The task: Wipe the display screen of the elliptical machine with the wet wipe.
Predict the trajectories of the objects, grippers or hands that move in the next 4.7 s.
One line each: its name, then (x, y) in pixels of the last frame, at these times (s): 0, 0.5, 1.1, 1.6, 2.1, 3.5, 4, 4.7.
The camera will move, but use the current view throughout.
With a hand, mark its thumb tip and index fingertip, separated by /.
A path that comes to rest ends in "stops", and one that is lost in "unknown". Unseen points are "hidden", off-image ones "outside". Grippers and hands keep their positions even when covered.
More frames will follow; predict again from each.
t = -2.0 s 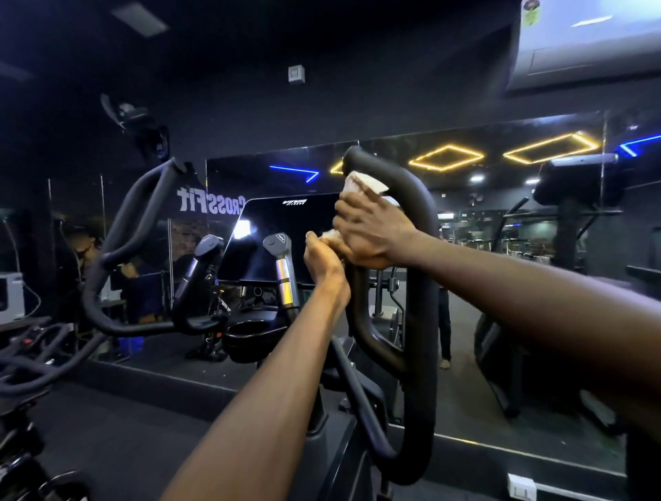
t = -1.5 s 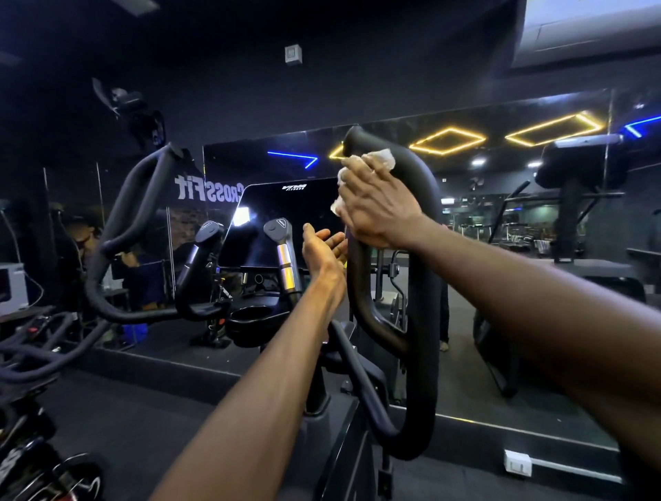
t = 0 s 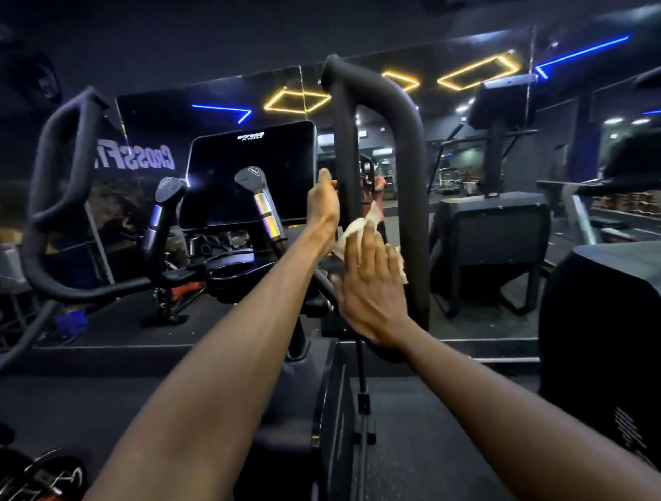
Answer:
white wet wipe: (367, 236) (370, 229) (405, 215) (421, 267) (419, 275) (405, 79) (362, 110) (337, 151)
left hand: (324, 173)/(352, 189) (335, 175)/(365, 189) (336, 177)/(357, 195) (336, 179)/(354, 196) (336, 183)/(355, 199) (324, 150)/(336, 157) (323, 166)/(330, 163) (311, 165)/(320, 171)
right hand: (337, 271)/(360, 230) (350, 277)/(371, 232) (413, 264)/(408, 228) (421, 318)/(414, 278) (388, 304)/(411, 263) (368, 97)/(384, 68) (354, 104)/(346, 118) (352, 87)/(335, 128)

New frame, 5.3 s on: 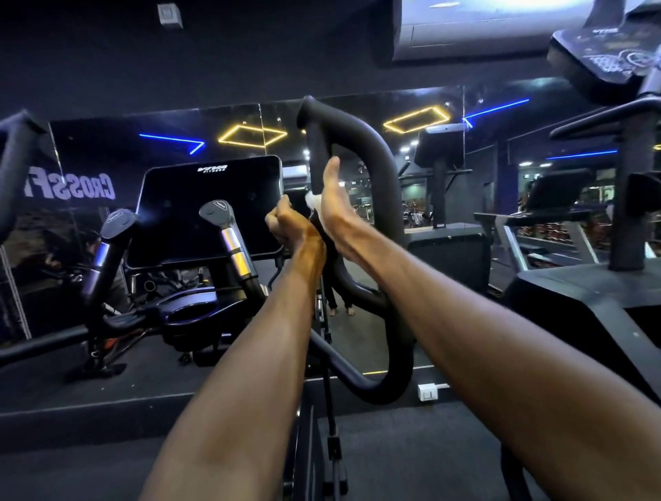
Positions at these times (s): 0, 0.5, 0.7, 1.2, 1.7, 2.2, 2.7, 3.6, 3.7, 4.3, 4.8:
white wet wipe: (314, 201) (361, 271) (362, 280) (370, 262) (379, 239) (390, 255) (404, 191) hidden hidden (381, 193) (389, 227)
left hand: (289, 197)/(295, 206) (307, 186)/(343, 206) (307, 188)/(340, 208) (308, 193)/(334, 211) (344, 229)/(350, 231) (383, 256)/(393, 265) (368, 216)/(390, 234) (361, 166)/(396, 198) (363, 175)/(400, 212) (362, 166)/(390, 206) (374, 196)/(376, 231)
right hand: (328, 162)/(320, 198) (317, 280)/(345, 267) (345, 307)/(350, 262) (366, 321)/(370, 279) (381, 238)/(380, 235) (393, 256)/(390, 254) (398, 183)/(404, 189) (411, 169)/(392, 186) (412, 170)/(395, 187) (411, 176)/(392, 195) (403, 192)/(399, 190)

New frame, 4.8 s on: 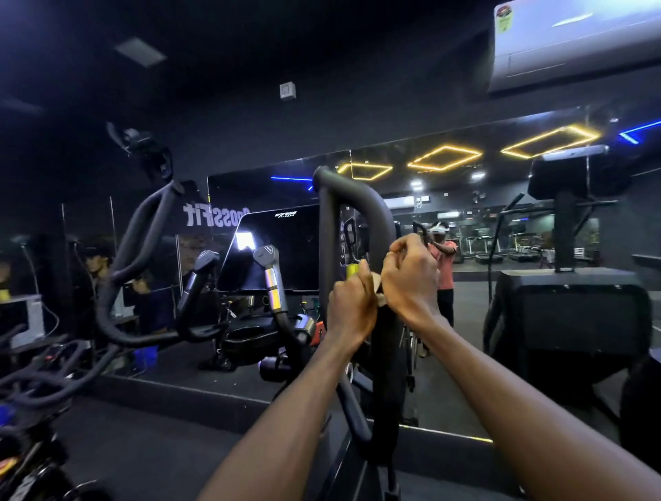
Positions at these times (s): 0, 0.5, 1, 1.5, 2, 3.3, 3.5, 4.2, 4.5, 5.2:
white wet wipe: (377, 284) (343, 231) (341, 208) (335, 230) hidden (346, 165) (332, 165) (347, 208) (359, 220) (363, 241)
left hand: (360, 255)/(370, 286) (314, 214)/(333, 229) (314, 214)/(322, 224) (318, 225)/(329, 231) (314, 225)/(328, 234) (326, 194)/(320, 196) (325, 194)/(322, 197) (322, 202)/(323, 204) (322, 202)/(323, 205) (321, 216)/(321, 221)
right hand: (392, 252)/(390, 249) (347, 232)/(343, 242) (339, 209)/(333, 222) (345, 234)/(343, 241) (349, 215)/(360, 219) (359, 175)/(359, 182) (341, 172)/(337, 180) (341, 146)/(334, 180) (360, 158)/(350, 203) (398, 199)/(359, 228)

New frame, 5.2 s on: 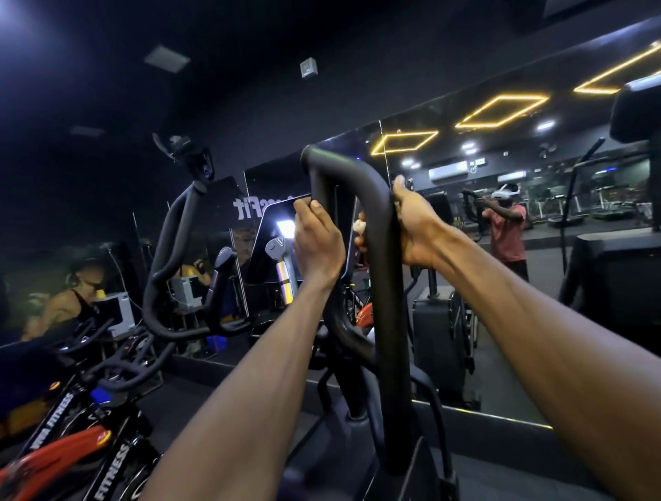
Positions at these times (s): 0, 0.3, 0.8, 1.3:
white wet wipe: (359, 226) (360, 254) (367, 287) hidden
left hand: (310, 202)/(314, 208) (311, 215)/(314, 222) (315, 220)/(319, 231) (320, 279)/(324, 287)
right hand: (398, 171)/(354, 211) (402, 208)/(358, 244) (410, 236)/(368, 272) (412, 327)/(378, 322)

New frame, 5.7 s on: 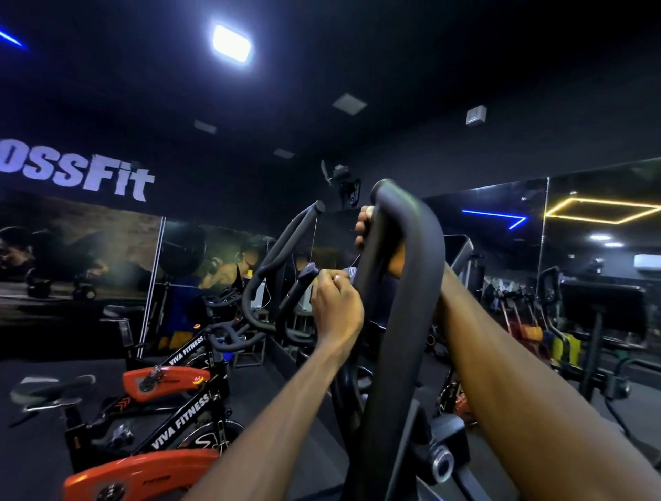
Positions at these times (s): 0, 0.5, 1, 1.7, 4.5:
white wet wipe: hidden hidden (363, 375) outside (391, 453)
left hand: (334, 278)/(346, 275) (320, 299)/(330, 300) (322, 339)/(330, 348) (353, 389)/(345, 369) (350, 489)/(366, 484)

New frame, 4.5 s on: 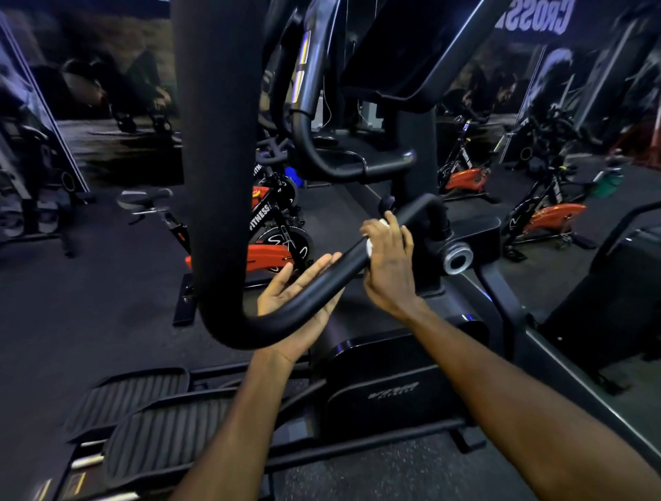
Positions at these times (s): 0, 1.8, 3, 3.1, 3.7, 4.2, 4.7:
white wet wipe: (374, 241) hidden (221, 306) (219, 306) (229, 263) (267, 241) (241, 258)
left hand: (306, 265)/(336, 264) (331, 263)/(349, 255) unknown
right hand: (376, 260)/(365, 230) (380, 209)/(386, 219) (171, 269)/(187, 330) (190, 240)/(189, 310) (262, 202)/(203, 256) (264, 217)/(260, 187) (218, 296)/(219, 257)

